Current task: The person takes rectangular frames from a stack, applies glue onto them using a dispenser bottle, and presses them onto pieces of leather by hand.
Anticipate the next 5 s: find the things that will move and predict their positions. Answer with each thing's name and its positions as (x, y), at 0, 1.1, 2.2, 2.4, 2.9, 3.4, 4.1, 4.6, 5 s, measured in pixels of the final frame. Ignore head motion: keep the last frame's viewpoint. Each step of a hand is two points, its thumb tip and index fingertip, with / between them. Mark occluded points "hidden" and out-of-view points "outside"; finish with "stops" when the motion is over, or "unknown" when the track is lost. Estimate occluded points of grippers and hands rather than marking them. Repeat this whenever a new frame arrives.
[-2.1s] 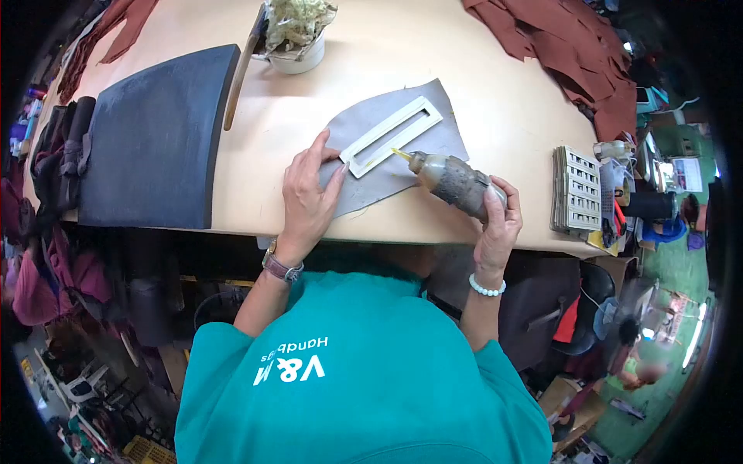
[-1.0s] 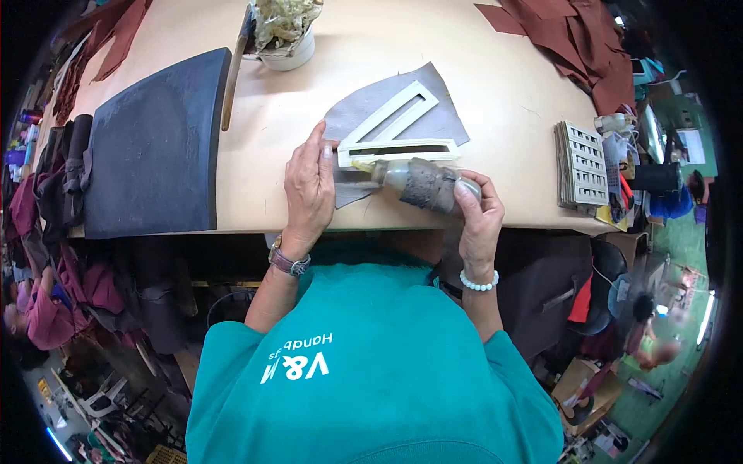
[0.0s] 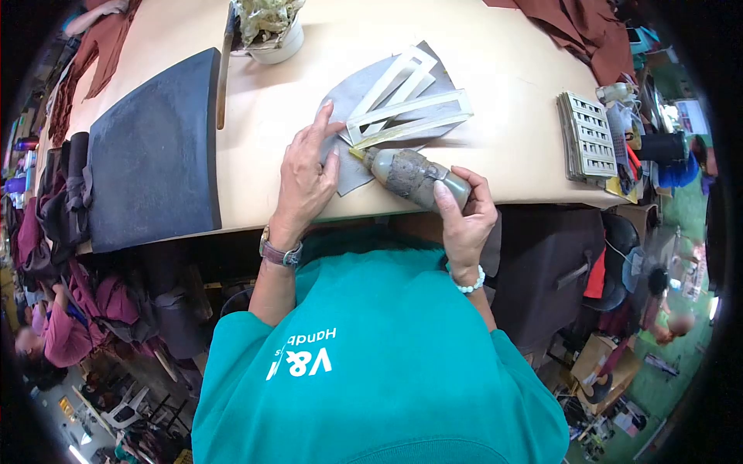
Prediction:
glue dispenser bottle: (416, 177) (476, 90) (493, 110) (493, 110) (493, 110) (505, 98) (476, 80) stops
white slotted rectangular frame: (411, 118) (409, 125) (619, 147) (610, 141) (620, 137) hidden hidden hidden hidden
left hand: (333, 152)/(328, 100) (336, 149)/(330, 104) (328, 147)/(321, 108) (331, 148)/(323, 110) (350, 154)/(326, 109) stops
right hand: (437, 185)/(452, 168) (475, 108)/(482, 93) (622, 179)/(628, 177) (618, 174)/(623, 170) (615, 156)/(625, 153) (508, 121)/(533, 107) (490, 86)/(510, 69) (489, 79)/(507, 68) (488, 78)/(507, 64)

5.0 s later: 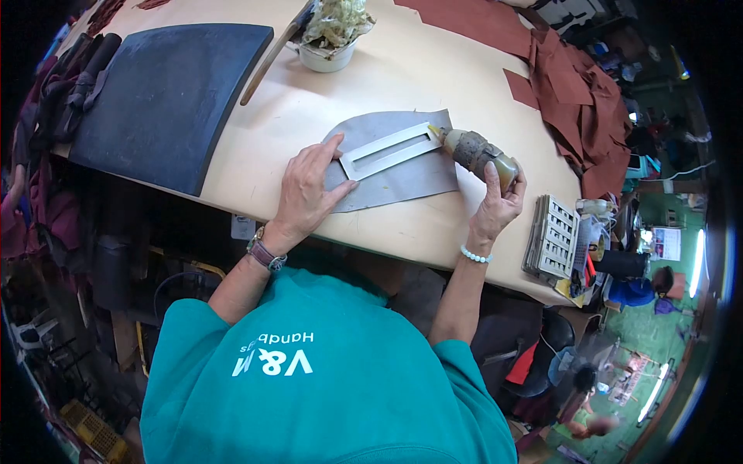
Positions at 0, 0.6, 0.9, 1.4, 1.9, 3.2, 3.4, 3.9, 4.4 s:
glue dispenser bottle: (478, 157) (460, 163) (411, 185) (487, 186) (468, 188) (489, 200) (489, 200) (495, 139) (389, 27)
right hand: (489, 164)/(509, 158) (467, 181)/(496, 160) (417, 208)/(451, 182) (499, 207)/(520, 197) (475, 203)/(498, 191) (449, 141)/(459, 126) (468, 146)/(489, 135) (483, 150)/(502, 138) (371, 46)/(410, 20)

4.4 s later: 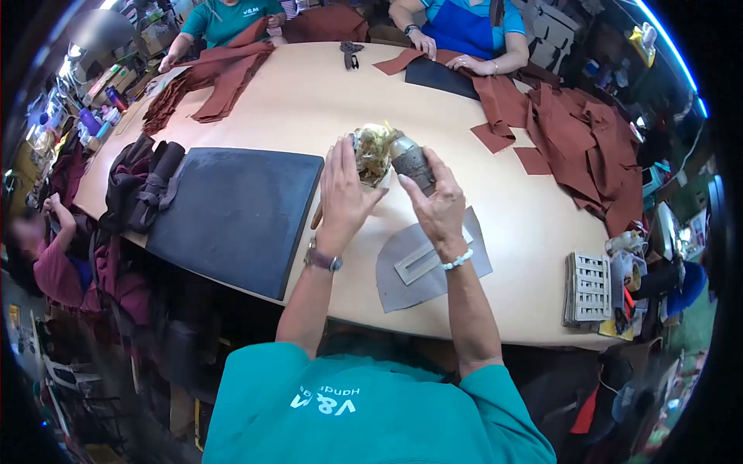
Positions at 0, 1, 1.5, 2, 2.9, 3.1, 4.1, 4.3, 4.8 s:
glue dispenser bottle: (412, 165) (464, 202) (507, 257) (507, 257) (507, 257) (507, 257) (507, 257) (507, 257) (516, 244)
white slotted rectangular frame: (423, 260) (423, 260) (423, 260) (431, 255) (599, 279) (594, 286) (602, 291) hidden hidden
left hand: (378, 185)/(348, 135) (378, 184)/(347, 134) (414, 288)/(396, 232) (408, 282)/(395, 236) (408, 283)/(399, 239) (408, 283)/(400, 241) (409, 285)/(402, 244) (413, 286)/(403, 241) (408, 288)/(389, 245)
right hand: (403, 179)/(425, 149) (457, 216)/(482, 190) (471, 235)/(476, 212) (467, 234)/(475, 205) (609, 310)/(615, 308) (599, 316)/(605, 315) (609, 318)/(616, 320) (557, 257)/(575, 245) (517, 261)/(540, 249)

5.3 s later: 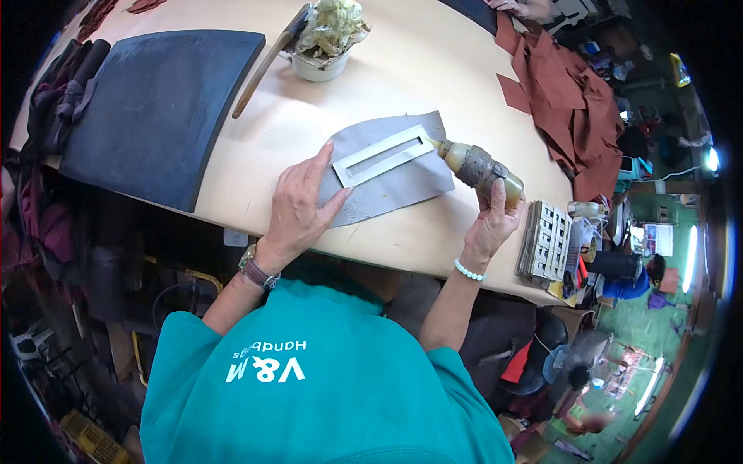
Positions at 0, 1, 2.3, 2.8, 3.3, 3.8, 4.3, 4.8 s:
glue dispenser bottle: (478, 171) (470, 163) (412, 198) (476, 184) (434, 199) (465, 207) (477, 215) (489, 223)
right hand: (495, 181)/(511, 177) (481, 166)/(501, 169) (431, 205)/(451, 192) (488, 191)/(505, 188) (447, 210)/(470, 199) (479, 227)/(487, 219) (453, 153)/(454, 144) (438, 138)/(436, 138)

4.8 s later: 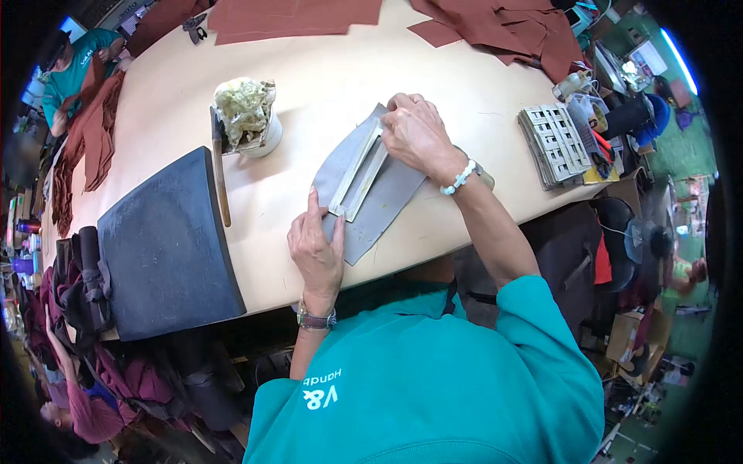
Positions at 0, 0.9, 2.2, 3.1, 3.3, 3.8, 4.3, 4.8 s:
glue dispenser bottle: (478, 174) (478, 174) (455, 148) (424, 135) (416, 150) (396, 194) (448, 144) (426, 177)
white slotted rectangular frame: (360, 172) (565, 141) hidden hidden hidden hidden hidden hidden
left hand: (339, 219)/(311, 188) (335, 219)/(311, 188) (338, 221)/(305, 190) (338, 221)/(305, 190) (334, 219)/(304, 189) (316, 221)/(300, 191) (331, 220)/(300, 190) (329, 220)/(301, 191)
right hand: (390, 129)/(390, 129) (571, 179)/(576, 170) (468, 165)/(480, 139) (437, 143)/(454, 105) (431, 158)/(446, 115) (424, 193)/(426, 155) (470, 147)/(479, 126) (443, 184)/(455, 153)

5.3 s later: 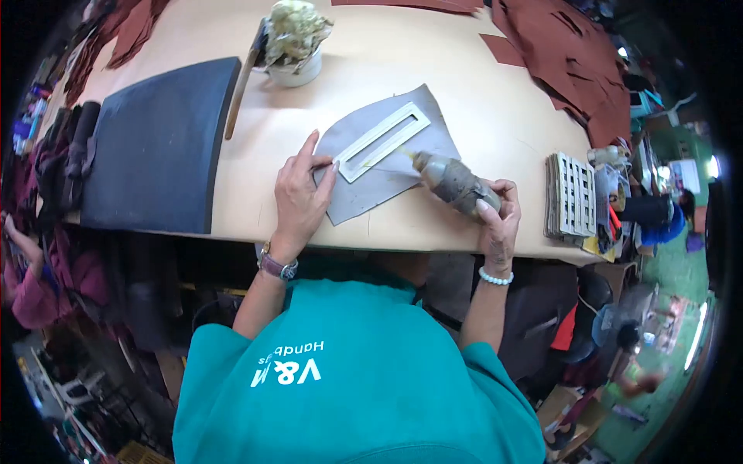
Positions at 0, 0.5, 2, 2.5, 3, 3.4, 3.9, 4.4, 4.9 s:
glue dispenser bottle: (456, 184) (452, 191) (452, 191) (453, 191) (471, 144) (463, 125) stops
white slotted rectangular frame: (381, 142) (383, 142) (579, 204) hidden hidden hidden hidden hidden hidden
right hand: (478, 203)/(490, 183) (433, 112)/(427, 109) (598, 170)/(594, 169) (467, 215)/(490, 186) (505, 159)/(500, 142) (483, 134)/(504, 121) (488, 129)/(502, 127) (488, 127)/(502, 124) (482, 132)/(500, 125)

